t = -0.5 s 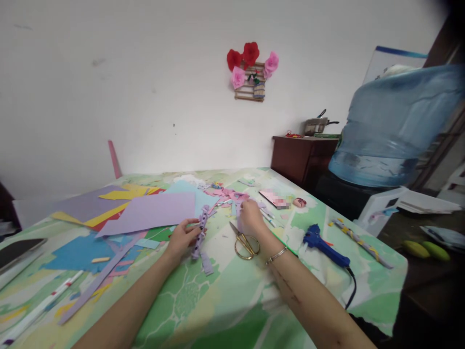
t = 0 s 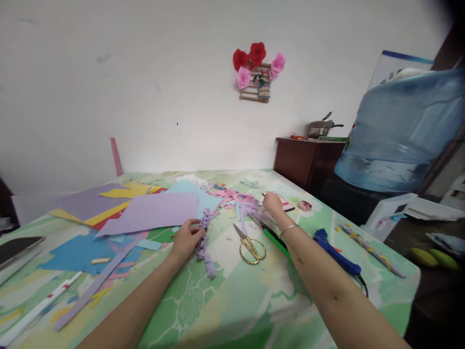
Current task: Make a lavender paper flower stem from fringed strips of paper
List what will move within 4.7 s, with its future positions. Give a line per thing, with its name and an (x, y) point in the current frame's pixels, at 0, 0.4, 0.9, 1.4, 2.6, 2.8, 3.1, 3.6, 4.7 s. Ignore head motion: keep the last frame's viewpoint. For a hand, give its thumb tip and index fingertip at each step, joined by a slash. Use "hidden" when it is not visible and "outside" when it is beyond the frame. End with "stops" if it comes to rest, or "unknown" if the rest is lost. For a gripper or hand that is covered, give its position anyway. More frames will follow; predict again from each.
lavender fringed paper stem: (203, 233) (201, 238) (199, 253) stops
gold-handled scissors: (248, 243) (248, 243) (248, 243) (246, 244) (218, 239) stops
small lavender paper piece: hidden (228, 205) (201, 223) (196, 221) (204, 224) stops
left hand: (208, 230)/(202, 223) (203, 222)/(201, 222) (205, 228)/(200, 228) (200, 224)/(195, 223) (207, 225)/(207, 223) stops
right hand: (263, 202)/(263, 200) (230, 205)/(232, 206) (233, 226)/(234, 226) (246, 249)/(246, 238) (210, 242)/(223, 250) stops

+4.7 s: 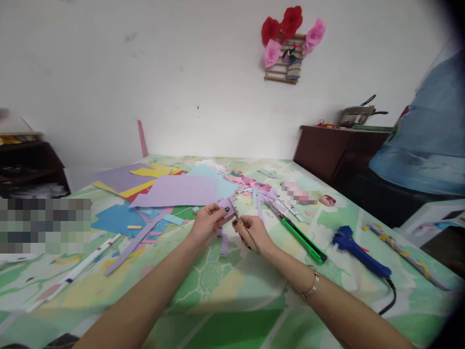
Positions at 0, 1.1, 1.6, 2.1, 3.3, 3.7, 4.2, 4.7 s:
gold-handled scissors: (240, 221) (241, 222) (250, 217) (249, 218) hidden hidden hidden hidden
small lavender paper piece: (227, 207) (228, 208) (226, 208) (232, 211) (238, 215) (238, 216) (238, 215) (236, 219)
left hand: (230, 208)/(228, 208) (233, 210)/(230, 210) (230, 209)/(226, 211) (232, 214)/(231, 215) (239, 218)/(235, 219) (238, 219)/(234, 220) (239, 220)/(235, 213) (236, 226)/(235, 220)
right hand: (231, 221)/(239, 233) (230, 221)/(242, 235) (243, 221)/(250, 226) (249, 216)/(243, 210) (241, 218)/(246, 218) (242, 217)/(247, 217) (241, 217)/(243, 211) (240, 224)/(238, 216)

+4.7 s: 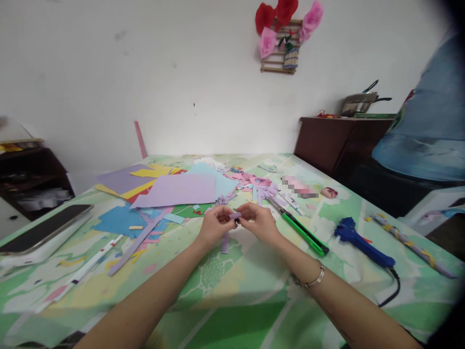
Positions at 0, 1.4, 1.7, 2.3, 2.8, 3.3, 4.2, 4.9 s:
gold-handled scissors: hidden (252, 216) (252, 218) (254, 221) (249, 217) (244, 220) stops
small lavender paper piece: (235, 215) (234, 213) (225, 209) (230, 214) (227, 206) stops
left hand: (236, 223)/(234, 217) (237, 217)/(232, 215) (231, 213)/(225, 217) (234, 216)/(230, 216) (231, 210)/(225, 209) (233, 210)/(230, 210) (233, 211)/(231, 210) (233, 214)/(229, 213)
right hand: (240, 220)/(238, 212) (256, 215)/(252, 211) (254, 220)/(255, 217) (255, 227)/(255, 209) (237, 220)/(249, 225) (231, 228)/(244, 228) stops

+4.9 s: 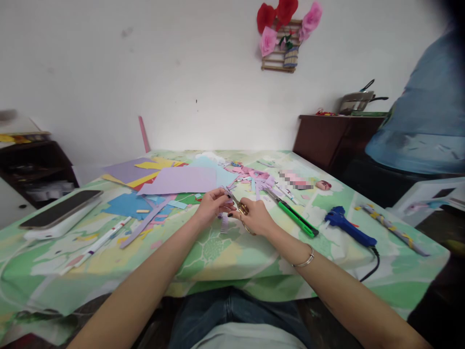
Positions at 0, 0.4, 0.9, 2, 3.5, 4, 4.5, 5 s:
right hand: (229, 213)/(242, 213) (229, 213)/(242, 213) (229, 212)/(241, 213) (229, 213)/(242, 213) (236, 202)/(248, 211) (238, 205)/(247, 210) (235, 209)/(245, 211) (235, 209)/(245, 212)

